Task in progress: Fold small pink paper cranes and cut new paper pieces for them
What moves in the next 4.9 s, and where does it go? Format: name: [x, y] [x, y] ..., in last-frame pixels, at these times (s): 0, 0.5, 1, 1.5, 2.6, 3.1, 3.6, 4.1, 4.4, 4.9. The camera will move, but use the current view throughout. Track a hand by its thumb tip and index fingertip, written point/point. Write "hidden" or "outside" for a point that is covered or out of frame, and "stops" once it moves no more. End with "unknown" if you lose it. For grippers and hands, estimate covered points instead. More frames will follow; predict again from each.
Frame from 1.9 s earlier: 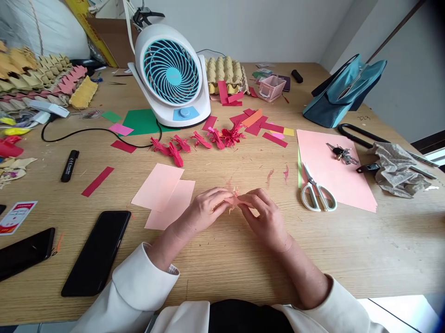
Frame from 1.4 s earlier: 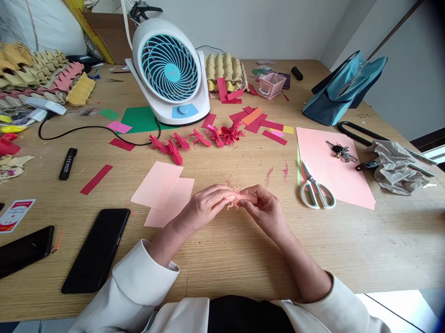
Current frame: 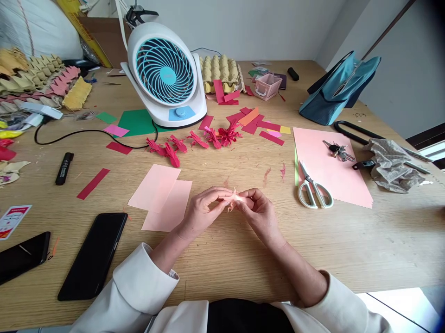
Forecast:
right hand: [237, 201]/[240, 197] [235, 205]/[235, 201] [234, 205]/[235, 201] [235, 205]/[235, 203] [235, 207]/[234, 205] [236, 206]/[234, 205] [235, 206]/[234, 198] [235, 206]/[232, 202] [235, 206]/[234, 197] [236, 207]/[236, 203]

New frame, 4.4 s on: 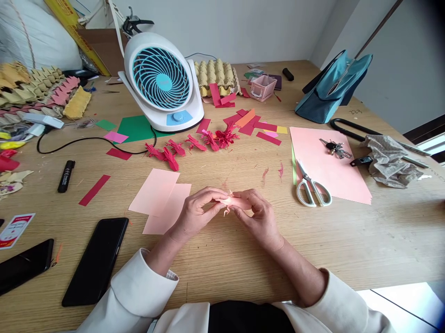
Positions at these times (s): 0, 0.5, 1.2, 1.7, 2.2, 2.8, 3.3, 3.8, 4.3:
right hand: [233, 207]/[232, 198] [234, 208]/[234, 204] [234, 208]/[233, 204] [235, 203]/[229, 205] [234, 198]/[233, 208] [236, 197]/[236, 208] [236, 206]/[237, 204] [237, 205]/[238, 198] [235, 205]/[236, 202]

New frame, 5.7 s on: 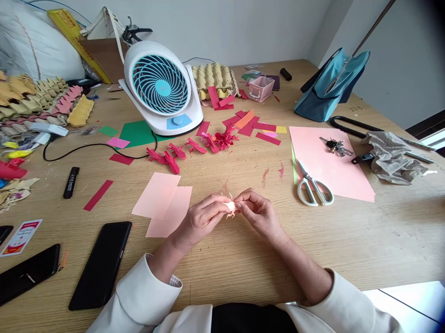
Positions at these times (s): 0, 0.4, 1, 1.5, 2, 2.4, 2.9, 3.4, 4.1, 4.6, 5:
folded pink paper piece with thin legs: [229, 207] [229, 207] [226, 203] [226, 200] [203, 192] [203, 192] hidden hidden [206, 195] stops
left hand: [226, 210]/[234, 212] [226, 211]/[233, 214] [221, 207]/[229, 211] [223, 203]/[227, 203] [229, 207]/[230, 210] [227, 205]/[228, 210] [228, 207]/[230, 208] [224, 208]/[228, 212] [194, 194]/[212, 186] [205, 195]/[208, 191] [203, 194]/[196, 186]

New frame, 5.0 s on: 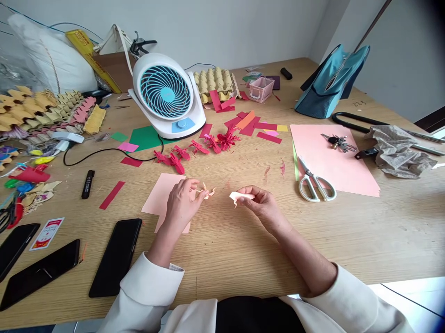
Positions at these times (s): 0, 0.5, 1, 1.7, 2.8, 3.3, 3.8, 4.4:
folded pink paper piece with thin legs: [206, 192] [206, 188] [213, 193] [221, 201] [222, 202] stops
left hand: [207, 192]/[200, 184] [209, 190]/[208, 185] [215, 191]/[209, 181] [224, 204]/[223, 199] [224, 205]/[226, 200] [223, 205]/[229, 200] stops

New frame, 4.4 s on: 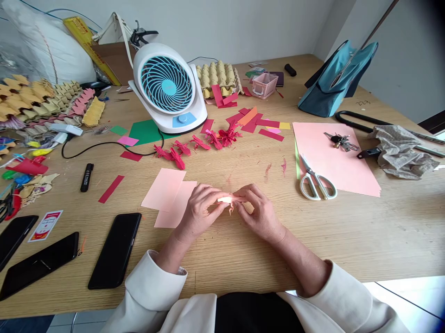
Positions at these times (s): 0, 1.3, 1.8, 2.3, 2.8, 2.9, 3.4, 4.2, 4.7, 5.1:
folded pink paper piece with thin legs: [225, 200] [223, 198] [217, 195] [220, 203] hidden hidden hidden hidden [217, 202] [218, 204]
folded pink paper piece with tapered end: [238, 199] [237, 200] [236, 215] [238, 206] [233, 203] stops
left hand: [227, 201]/[230, 198] [223, 200]/[227, 196] [218, 197]/[223, 190] [222, 200]/[225, 197] [231, 204]/[229, 207] [230, 204]/[229, 206] [227, 204]/[231, 202] [224, 206]/[233, 204] [220, 204]/[222, 197] [221, 206]/[222, 206]
right hand: [237, 202]/[232, 199] [234, 205]/[233, 192] [232, 216]/[235, 204] [234, 208]/[232, 199] [233, 208]/[233, 205] [234, 207]/[232, 203] stops

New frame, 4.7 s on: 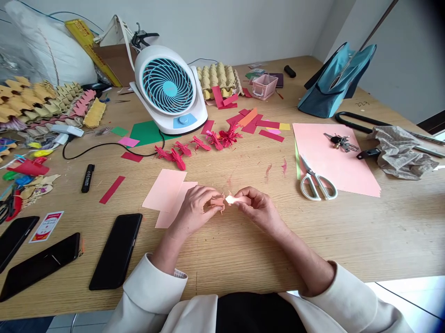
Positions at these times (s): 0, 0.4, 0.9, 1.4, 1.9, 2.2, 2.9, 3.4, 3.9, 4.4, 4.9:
folded pink paper piece with thin legs: [218, 203] [219, 205] [220, 200] [223, 202] [224, 202] [225, 203] [224, 203] [225, 203] stops
left hand: [221, 205]/[223, 197] [222, 207]/[223, 207] [220, 203]/[223, 198] [222, 204]/[227, 200] [223, 205]/[229, 200] stops
right hand: [236, 203]/[235, 200] [235, 204]/[232, 199] [237, 203]/[233, 199] [236, 206]/[231, 201] [237, 204]/[230, 201] [236, 206]/[228, 202] [235, 209]/[225, 202] [236, 204]/[231, 201] stops

